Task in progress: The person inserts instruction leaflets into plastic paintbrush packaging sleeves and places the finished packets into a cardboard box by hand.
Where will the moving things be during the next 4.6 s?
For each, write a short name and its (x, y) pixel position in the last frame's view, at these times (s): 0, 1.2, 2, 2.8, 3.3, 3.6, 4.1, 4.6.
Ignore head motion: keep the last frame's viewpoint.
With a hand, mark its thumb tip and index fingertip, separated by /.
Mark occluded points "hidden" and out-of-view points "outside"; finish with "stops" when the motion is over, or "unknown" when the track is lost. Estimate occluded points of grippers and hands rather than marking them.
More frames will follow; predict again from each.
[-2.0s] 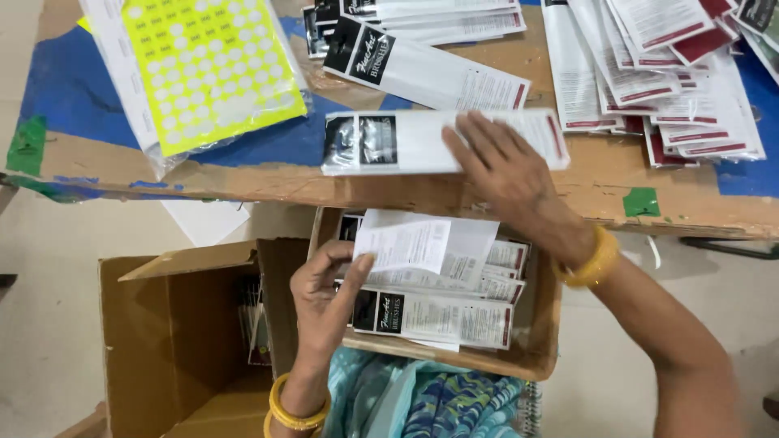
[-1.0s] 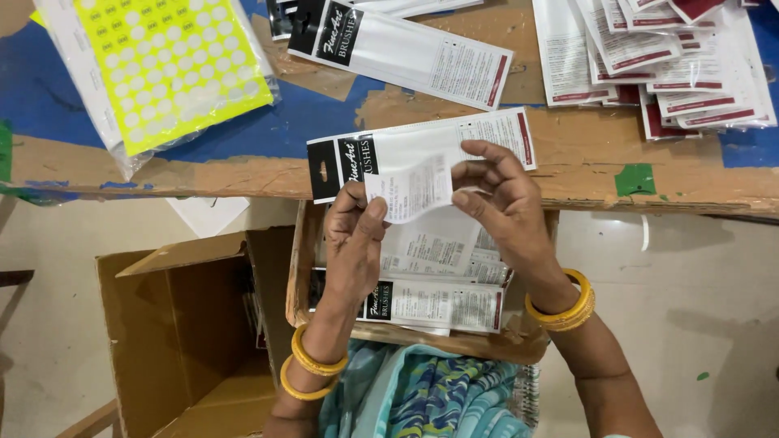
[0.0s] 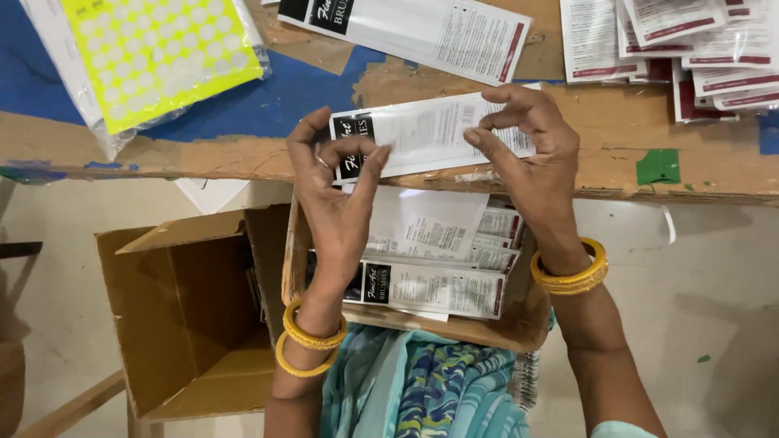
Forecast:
Fine Art brush sleeve (first): (436, 134) (436, 134) (436, 134) (436, 134) (454, 223) (442, 304) stops
small white printed label (first): (428, 131) (419, 130) (418, 131) (415, 124) (455, 223) (446, 302) stops
white backing sheet of printed labels: (424, 225) (424, 225) (424, 225) (424, 225) (424, 225) (418, 220) (405, 219) (389, 213)
left hand: (381, 151)/(325, 110) (375, 142)/(321, 104) (379, 142)/(328, 108) (368, 157)/(363, 123) (298, 204)/(292, 191) (390, 205)/(379, 179) (460, 198)/(454, 173) (445, 186)/(435, 170)
right hand: (471, 132)/(491, 100) (456, 125)/(491, 89) (451, 130)/(489, 88) (418, 186)/(462, 83) (466, 221)/(440, 185) (466, 285)/(470, 242) (455, 247)/(471, 218) (450, 233)/(453, 225)

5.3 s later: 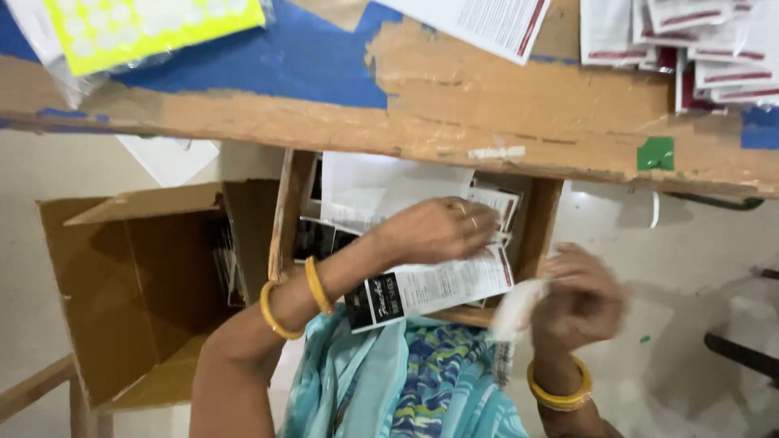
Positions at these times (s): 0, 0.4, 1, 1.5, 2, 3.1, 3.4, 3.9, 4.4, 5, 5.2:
Fine Art brush sleeve (second): (463, 17) outside (413, 76) (413, 89) (428, 90) stops
small white printed label (second): (517, 309) (537, 260) (464, 190) (453, 162) (437, 124) (435, 91) (436, 91) (431, 89) (430, 89) (431, 91) (436, 92)
left hand: (479, 247)/(485, 224) (414, 12)/outside (435, 116)/(419, 28) (365, 54)/(335, 17) (393, 136)/(378, 122) (390, 85)/(350, 26) (391, 88)/(351, 30) (386, 85)/(342, 29) (387, 88)/(346, 33) (402, 89)/(359, 24) (419, 107)/(415, 78)
right hand: (564, 275)/(567, 278) (567, 237)/(581, 239) (509, 197)/(528, 192) (509, 151)/(527, 146) (495, 119)/(583, 34) (469, 98)/(482, 98) (470, 101)/(480, 101) (466, 102)/(478, 99) (464, 102)/(476, 102) (447, 102)/(498, 63) (436, 113)/(493, 59)

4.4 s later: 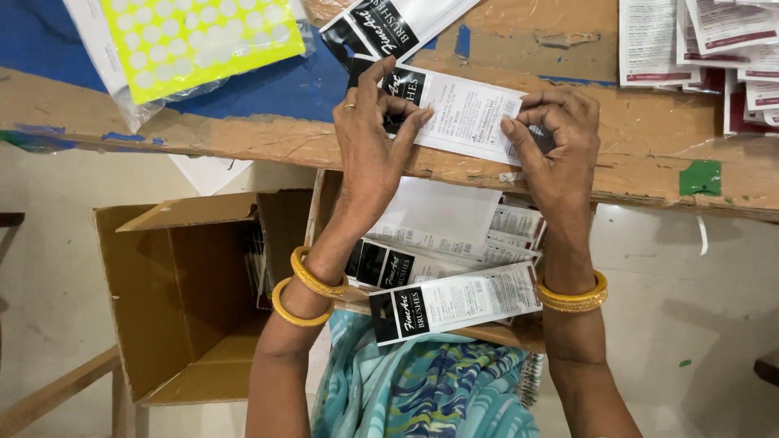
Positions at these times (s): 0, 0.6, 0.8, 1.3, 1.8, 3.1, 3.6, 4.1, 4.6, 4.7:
Fine Art brush sleeve (second): (465, 114) (465, 114) (465, 114) (465, 114) (485, 231) (433, 285) stops
small white printed label (second): (472, 113) (473, 117) (478, 117) (478, 117) (485, 230) (438, 284) stops
small white printed label (third): hidden hidden hidden hidden hidden hidden (389, 222) (379, 219) (469, 273) (444, 271)
white backing sheet of printed labels: (432, 218) (432, 218) (432, 218) (432, 218) (432, 218) (463, 211) (452, 213) (448, 208) (435, 206) (436, 220)
left hand: (430, 112)/(393, 61) (444, 114)/(407, 54) (460, 131)/(457, 104) (413, 130)/(423, 56) (348, 202)/(359, 177) (391, 218)/(392, 211) (380, 209)/(388, 208) (376, 197)/(386, 203) (372, 194)/(350, 176) (415, 259)/(404, 220)
right hand: (505, 126)/(517, 126) (488, 126)/(542, 89) (476, 136)/(538, 86) (390, 173)/(433, 78) (539, 242)/(522, 209) (414, 228)/(413, 203) (391, 220)/(393, 209) (388, 219)/(384, 214) (502, 273)/(506, 269) (493, 267)/(496, 263)

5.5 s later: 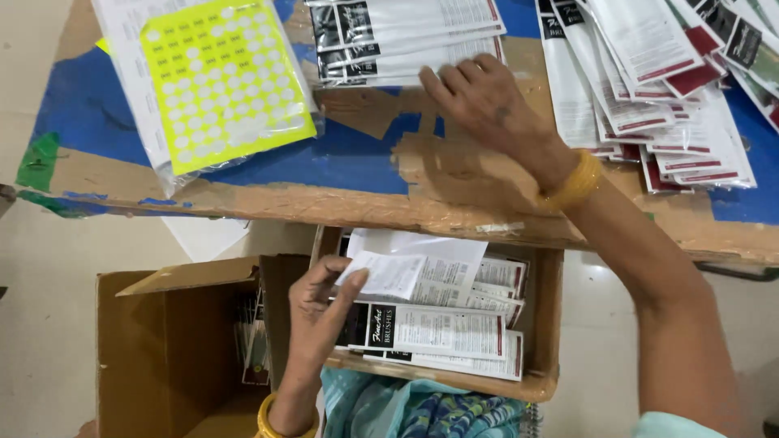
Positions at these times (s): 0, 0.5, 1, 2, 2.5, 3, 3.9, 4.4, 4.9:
Fine Art brush sleeve (third): (408, 75) (443, 156) (463, 182) stops
small white printed label (third): (382, 274) (408, 242) (440, 215) (459, 186) (451, 186) (454, 188) (455, 188) (455, 187) (462, 176)
left hand: (363, 277)/(361, 274) (384, 246)/(383, 238) (417, 224)/(415, 214) (438, 196)/(432, 192) (436, 192)/(408, 161) (430, 192)/(403, 163) (429, 190)/(402, 162) (428, 190)/(401, 162) (425, 191)/(383, 150)
right hand: (450, 89)/(430, 65) (435, 185)/(467, 127) (519, 228)/(495, 182) (507, 187)/(517, 185) (493, 189)/(501, 186) (491, 191)/(499, 188) (489, 190)/(500, 189) (488, 189)/(497, 188) (479, 197)/(509, 166)

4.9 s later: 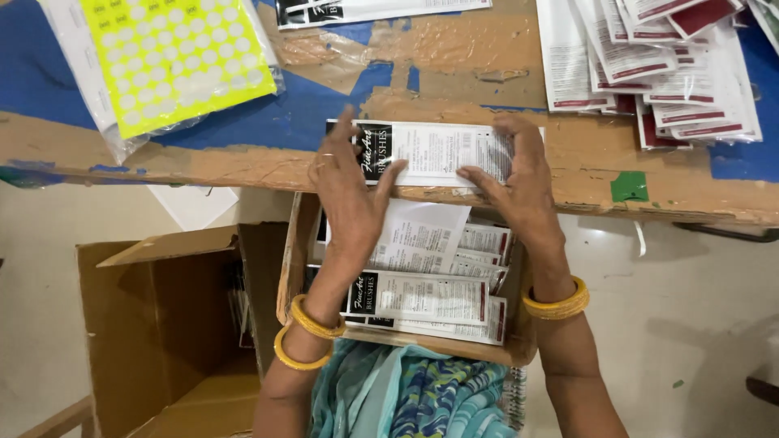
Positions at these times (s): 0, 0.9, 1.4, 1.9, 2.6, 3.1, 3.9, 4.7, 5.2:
left hand: (402, 161)/(353, 116) (401, 165)/(388, 111) (406, 162)/(383, 105) (411, 162)/(386, 106) (402, 187)/(373, 132) (408, 153)/(381, 99) (385, 154)/(360, 103) (385, 154)/(362, 105) (363, 135)/(337, 94)
right hand: (462, 168)/(496, 132) (380, 204)/(430, 112) (411, 200)/(473, 110) (466, 164)/(528, 91) unknown

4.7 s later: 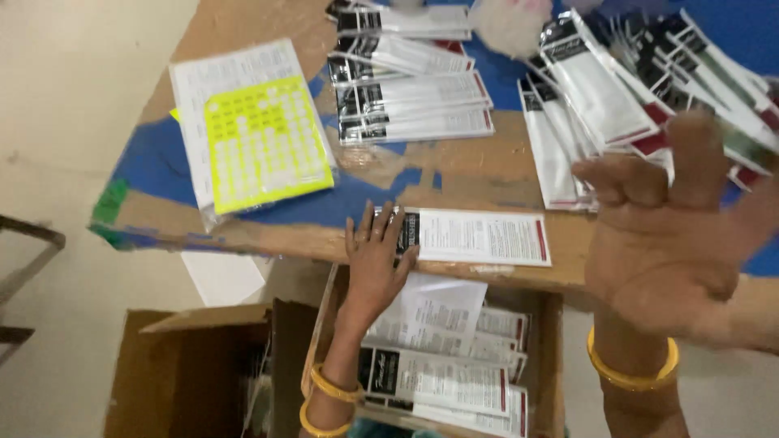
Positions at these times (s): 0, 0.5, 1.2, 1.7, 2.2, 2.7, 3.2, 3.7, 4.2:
Fine Art brush sleeve (third): (460, 236) (460, 236) (464, 230) (454, 379) stops
small white printed label (third): (458, 235) (458, 235) (461, 230) (456, 379) (456, 385) stops
small white printed label (fourth): hidden hidden hidden hidden hidden (443, 331) (448, 327) (472, 326) (475, 345)
white backing sheet of printed labels: (426, 313) (426, 313) (426, 313) (432, 311) (411, 312) (405, 321) (408, 315) (410, 310) (421, 315)
left hand: (415, 250)/(399, 214) (401, 233)/(384, 204) (424, 351)/(423, 331) (401, 294)/(395, 275) (466, 299)/(452, 272) (452, 298)/(444, 285) (457, 300)/(446, 281) (458, 283)/(451, 271) (470, 316)/(478, 279)
right hand: (761, 326)/(770, 132) (446, 273)/(459, 204) (465, 273)/(475, 223) (484, 394)/(461, 352) (457, 335)/(476, 306) (449, 336)/(456, 312) (453, 334)/(459, 320) (453, 323)/(459, 321) (512, 331)/(517, 332)

